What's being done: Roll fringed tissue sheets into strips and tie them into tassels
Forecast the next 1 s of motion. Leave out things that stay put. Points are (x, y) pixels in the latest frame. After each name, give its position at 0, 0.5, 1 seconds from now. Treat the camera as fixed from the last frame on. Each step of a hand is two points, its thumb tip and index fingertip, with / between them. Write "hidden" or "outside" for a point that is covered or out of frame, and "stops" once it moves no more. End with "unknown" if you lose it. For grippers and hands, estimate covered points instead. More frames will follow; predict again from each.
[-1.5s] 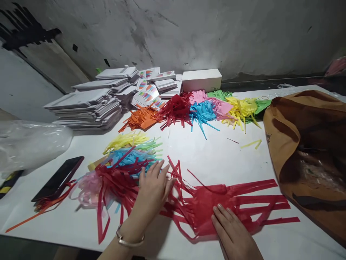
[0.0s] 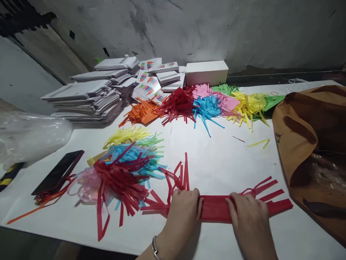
left hand: (197, 196)/(198, 204) (196, 198)/(198, 202) (203, 219)/(207, 221)
right hand: (233, 197)/(232, 196) (231, 227)/(215, 215) (231, 226)/(217, 214)

